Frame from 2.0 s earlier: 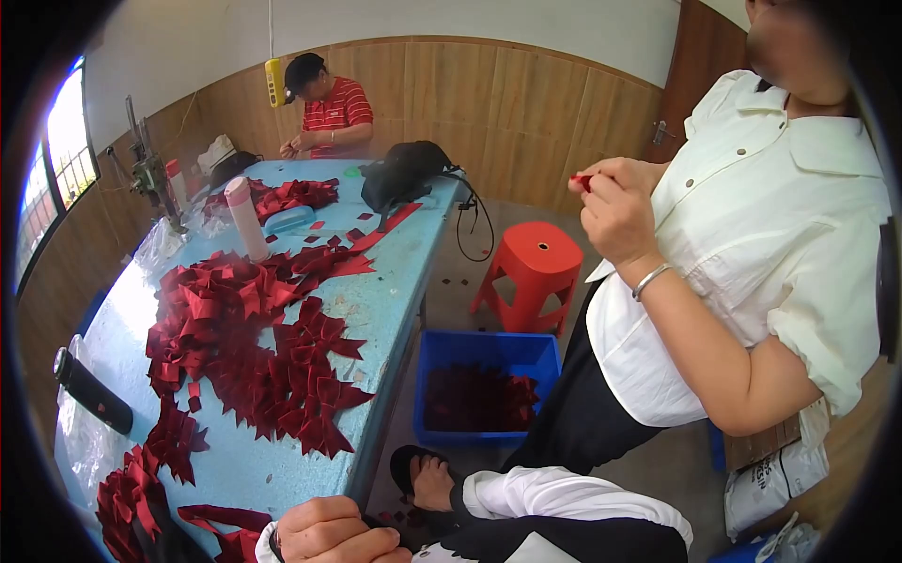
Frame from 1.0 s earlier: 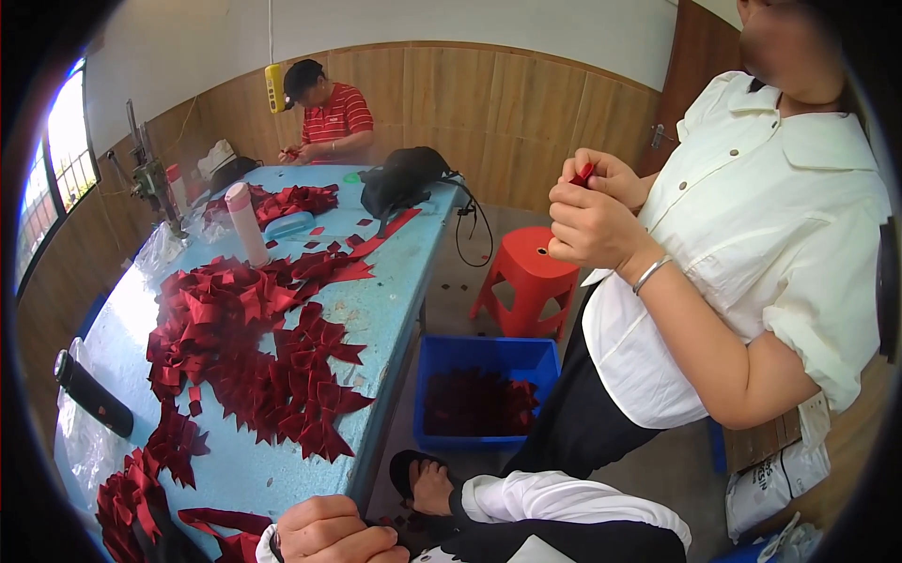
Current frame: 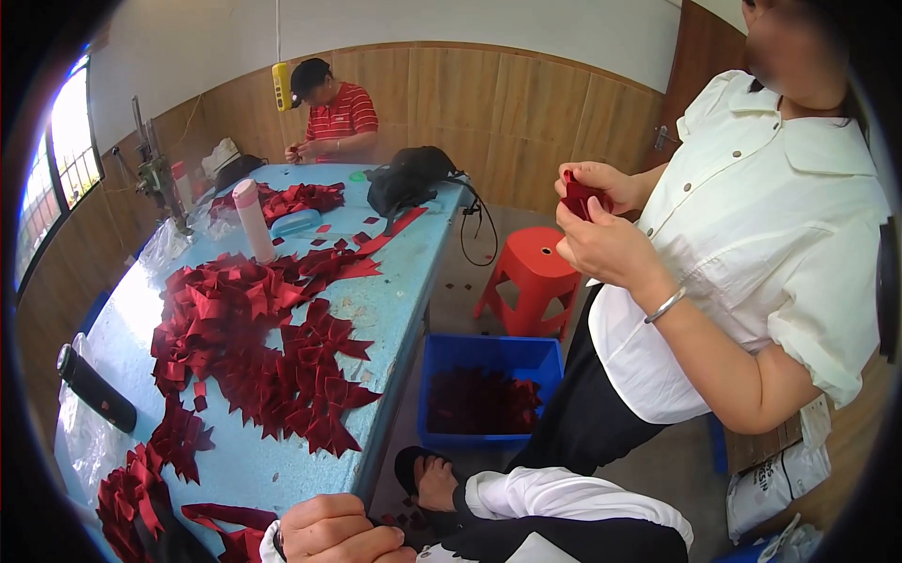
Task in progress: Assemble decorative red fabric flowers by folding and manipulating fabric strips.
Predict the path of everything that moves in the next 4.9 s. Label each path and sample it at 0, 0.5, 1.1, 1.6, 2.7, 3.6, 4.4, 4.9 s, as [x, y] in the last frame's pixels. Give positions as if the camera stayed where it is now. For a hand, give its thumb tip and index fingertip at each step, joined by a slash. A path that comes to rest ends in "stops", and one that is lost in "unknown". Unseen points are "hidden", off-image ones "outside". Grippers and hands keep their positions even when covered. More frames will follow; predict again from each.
left hand: outside/[405, 556] [443, 559]/[414, 535] outside/[411, 540] outside/[419, 536] [467, 554]/[430, 532] stops

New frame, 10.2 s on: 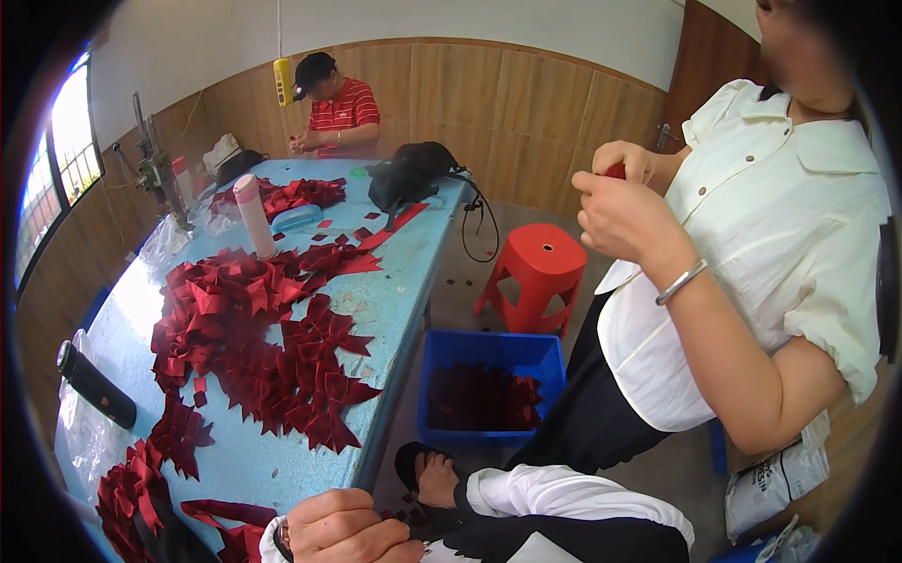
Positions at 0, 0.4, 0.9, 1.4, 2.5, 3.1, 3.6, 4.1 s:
left hand: outside/[413, 546] outside/[409, 559] outside/[413, 555] outside unknown
right hand: [409, 498]/[414, 463] [409, 502]/[414, 466] [408, 503]/[415, 466] [479, 513]/[487, 471] [434, 525]/[448, 486] [427, 516]/[441, 480] [385, 509]/[394, 477] [356, 514]/[362, 484]

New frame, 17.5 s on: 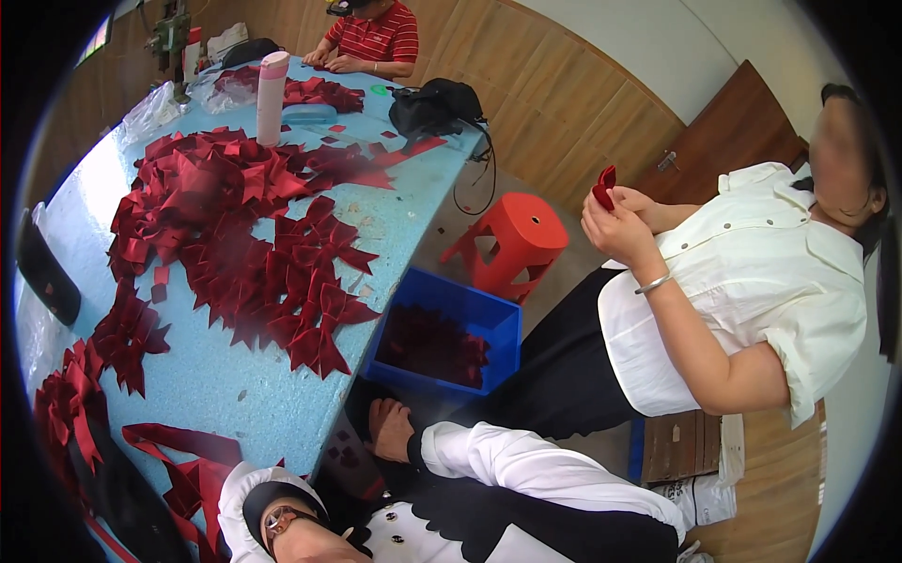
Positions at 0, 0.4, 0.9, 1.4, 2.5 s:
right hand: [369, 435]/[385, 405] [407, 421]/[426, 396] [470, 404]/[484, 383] [479, 399]/[485, 382] [473, 413]/[473, 396]

